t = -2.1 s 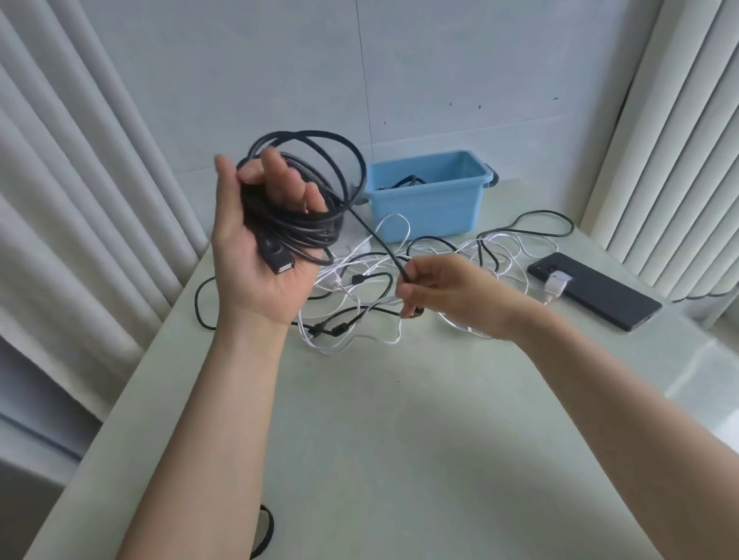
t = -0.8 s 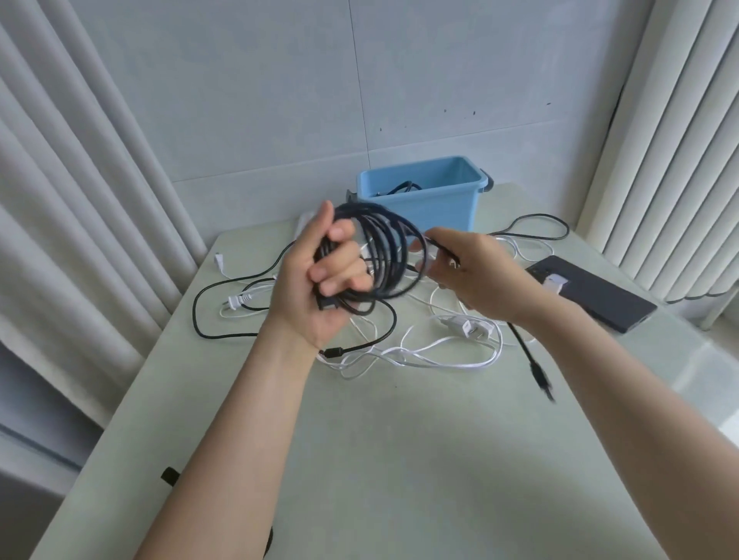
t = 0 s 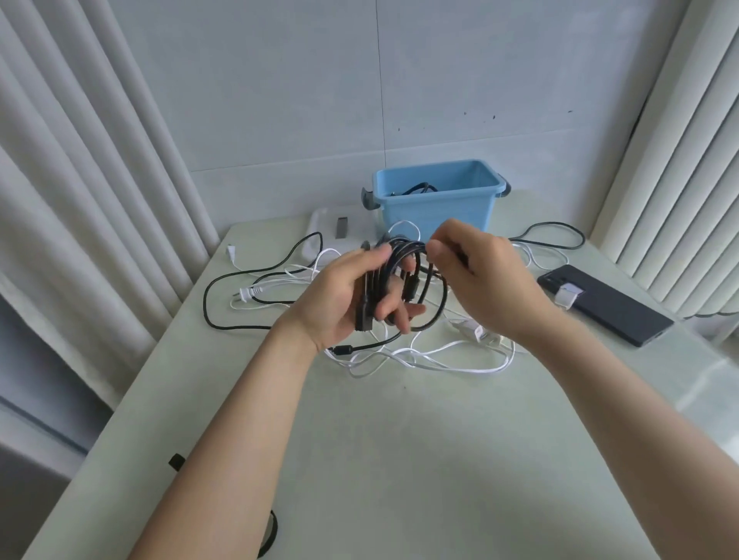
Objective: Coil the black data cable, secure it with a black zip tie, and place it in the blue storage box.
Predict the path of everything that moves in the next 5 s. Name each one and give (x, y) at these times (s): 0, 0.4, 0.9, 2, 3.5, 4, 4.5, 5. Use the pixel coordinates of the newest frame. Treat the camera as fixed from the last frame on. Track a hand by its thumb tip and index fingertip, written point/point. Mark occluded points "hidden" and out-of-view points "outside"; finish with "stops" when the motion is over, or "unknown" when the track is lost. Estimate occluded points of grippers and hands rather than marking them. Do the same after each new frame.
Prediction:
thick black USB extension cable: (398, 283) (415, 302) (428, 281) (373, 426) (456, 456) (455, 466) (464, 421) (459, 409)
black cable tie strap: hidden hidden hidden (182, 512) (310, 413) (328, 394) (440, 374) (435, 335)
bunch of black cable ties: (178, 463) (178, 463) (178, 463) (178, 463) (328, 402) (324, 412) (307, 422) (307, 422)
left hand: (393, 255)/(412, 276) (409, 257)/(405, 279) (415, 255)/(419, 260) (349, 405)/(339, 381) (302, 403)/(303, 391) (305, 375)/(302, 378) (413, 339)/(400, 339) (434, 353)/(457, 345)
right hand: (430, 245)/(437, 259) (404, 281)/(387, 270) (433, 261)/(428, 270) (367, 371)/(382, 412) (440, 428)/(408, 400) (425, 418)/(408, 411) (443, 367)/(427, 367) (444, 354)/(430, 348)

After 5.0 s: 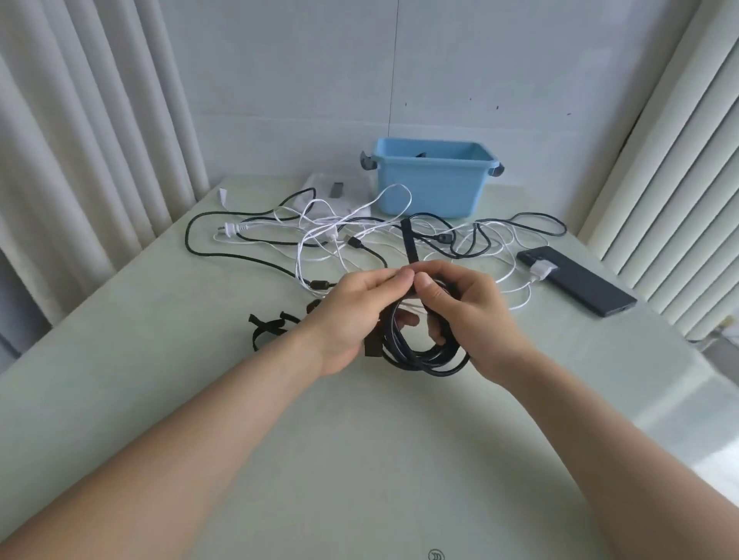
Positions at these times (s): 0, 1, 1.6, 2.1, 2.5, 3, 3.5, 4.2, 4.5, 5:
thick black USB extension cable: (424, 333) (409, 338) (405, 339) (411, 336) (409, 342) (409, 341) (406, 345) (413, 346) (415, 345) (409, 336)
black cable tie strap: (410, 248) (413, 253) (412, 252) (426, 294) (416, 270) (415, 274) (399, 310) (414, 321) (414, 320) (407, 294)
left hand: (407, 274)/(430, 273) (398, 289)/(412, 280) (392, 291)/(406, 282) (398, 291)/(408, 283) (403, 296)/(402, 288) (403, 296)/(402, 287) (398, 296)/(398, 286) (403, 301)/(404, 287) (403, 303)/(406, 289) (391, 276)/(401, 300)
right hand: (417, 277)/(404, 273) (401, 302)/(404, 284) (401, 302)/(406, 281) (408, 293)/(402, 278) (412, 280)/(393, 288) (413, 279)/(412, 285) (411, 293)/(400, 290) (411, 297)/(405, 294) (411, 313)/(408, 296) (403, 307)/(401, 286)

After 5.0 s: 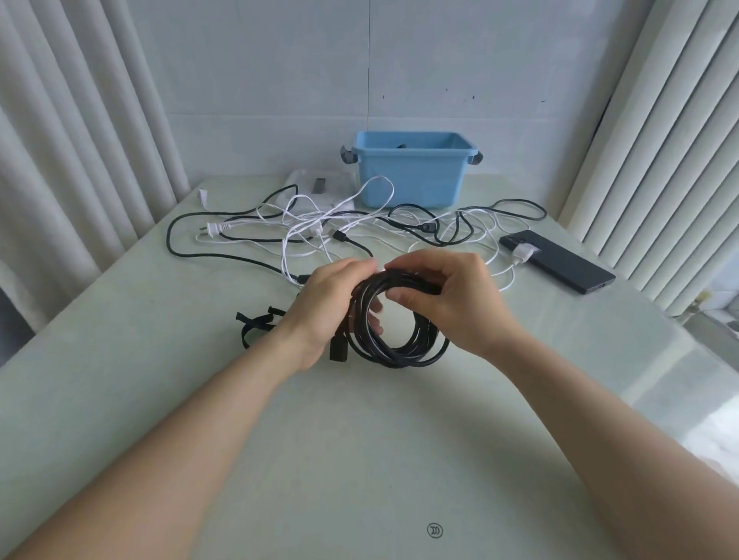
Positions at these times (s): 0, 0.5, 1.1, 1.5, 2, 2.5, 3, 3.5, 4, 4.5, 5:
thick black USB extension cable: (397, 321) (398, 317) (397, 295) (408, 261) (415, 142) (436, 76) (390, 137) (386, 133) (386, 133) hidden hidden
bunch of black cable ties: (259, 324) (259, 324) (259, 324) (259, 324) (259, 324) (259, 324) (259, 324) (259, 324) (259, 324) (287, 317) (317, 327)
left hand: (376, 263)/(388, 286) (384, 277)/(388, 265) (396, 266)/(394, 262) (391, 229)/(386, 241) (418, 133)/(408, 148) (412, 172)/(405, 166) (384, 168)/(383, 160) (386, 169)/(364, 168) (373, 173)/(378, 160) (312, 305)/(315, 288) (316, 337)/(326, 308)
right hand: (389, 293)/(387, 272) (390, 297)/(404, 272) (405, 268)/(409, 272) (412, 231)/(405, 257) (425, 159)/(429, 180) (455, 95)/(453, 110) (390, 160)/(411, 169) (408, 138)/(406, 147) (429, 169)/(423, 160) (390, 314)/(379, 293) (337, 344)/(334, 311)

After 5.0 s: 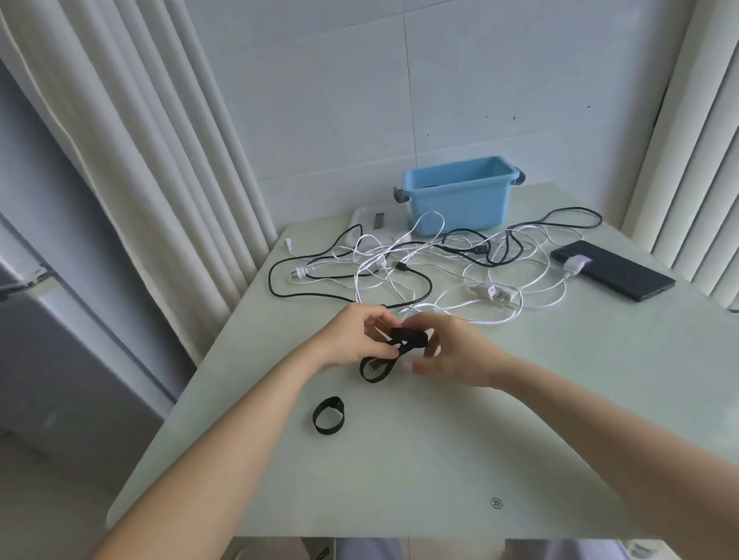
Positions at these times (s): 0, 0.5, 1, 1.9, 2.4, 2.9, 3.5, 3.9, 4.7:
black data cable with ferrite bead: (421, 247) (421, 247) (421, 247) (421, 247) (421, 247) (395, 282) (374, 258) (399, 214) (460, 212)
bunch of black cable ties: (393, 350) (430, 338) (388, 335) (354, 293) (332, 328) (329, 316) stops
tangled white charging cables: (456, 277) (456, 277) (456, 277) (483, 278) (469, 268) (478, 270) (504, 264) (488, 276) (488, 276)
left hand: (392, 357)/(398, 334) (400, 341)/(406, 324) (366, 350)/(357, 344) (349, 303)/(342, 304) (330, 335)/(328, 324) (392, 314)/(395, 298) (363, 256)/(370, 269) (383, 208)/(392, 224) (406, 238)/(409, 233)
right hand: (409, 362)/(404, 336) (442, 324)/(443, 319) (463, 336)/(460, 315) (554, 265)/(557, 251) (428, 319)/(429, 284) (490, 260)/(486, 271) (532, 237)/(537, 245) (445, 255)/(442, 235) (550, 165)/(531, 154)

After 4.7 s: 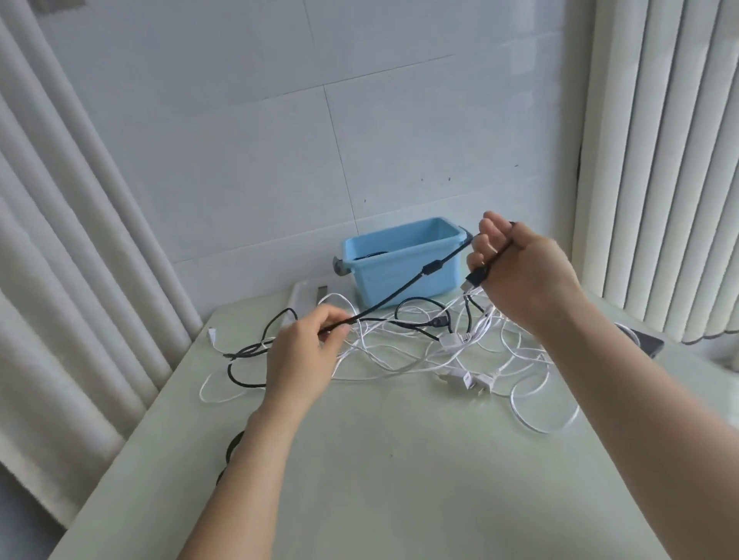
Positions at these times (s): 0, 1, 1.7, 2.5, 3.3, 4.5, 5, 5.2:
black data cable with ferrite bead: (410, 283) (392, 272) (441, 296) (400, 320) (435, 255) (391, 325) (502, 258) (524, 267)
left hand: (348, 326)/(352, 321) (328, 312)/(331, 325) (373, 314)/(376, 324) (358, 287)/(363, 284) (382, 314)/(382, 297) (334, 283)/(335, 286) (360, 332)/(362, 334) (361, 329)/(361, 331)
right hand: (503, 226)/(480, 216) (430, 241)/(443, 266) (467, 242)/(450, 255) (394, 268)/(405, 302) (483, 226)/(510, 258) (392, 279)/(406, 315) (551, 232)/(565, 251) (561, 231)/(570, 241)

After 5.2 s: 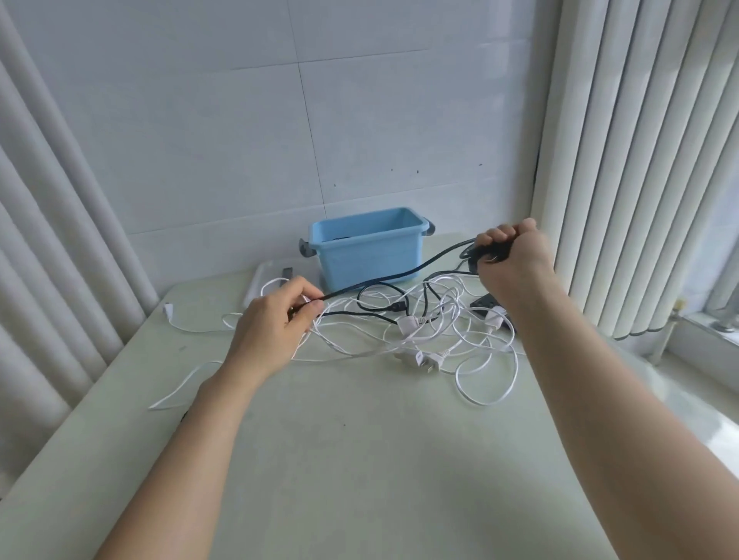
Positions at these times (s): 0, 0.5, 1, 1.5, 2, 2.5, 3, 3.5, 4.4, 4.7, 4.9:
black data cable with ferrite bead: (476, 254) (395, 277) (355, 313) (392, 255) (456, 233) (379, 267) (371, 251) (445, 236) (341, 313) (339, 296) (346, 307)
left hand: (320, 303)/(320, 305) (319, 274)/(320, 300) (319, 273)/(324, 276) (304, 285)/(311, 286) (319, 295)/(332, 295) (364, 300)/(354, 329) (327, 286)/(319, 304) (272, 262)/(270, 271) (278, 242)/(291, 272) (352, 298)/(358, 277) (339, 308)/(351, 300)
right hand: (509, 222)/(515, 231) (380, 245)/(378, 267) (342, 282)/(351, 306) (423, 211)/(442, 244) (500, 206)/(499, 218) (367, 240)/(361, 262) (383, 213)/(421, 240) (480, 204)/(491, 232) (349, 263)/(341, 303) (363, 244)/(365, 276) (355, 259)/(369, 290)

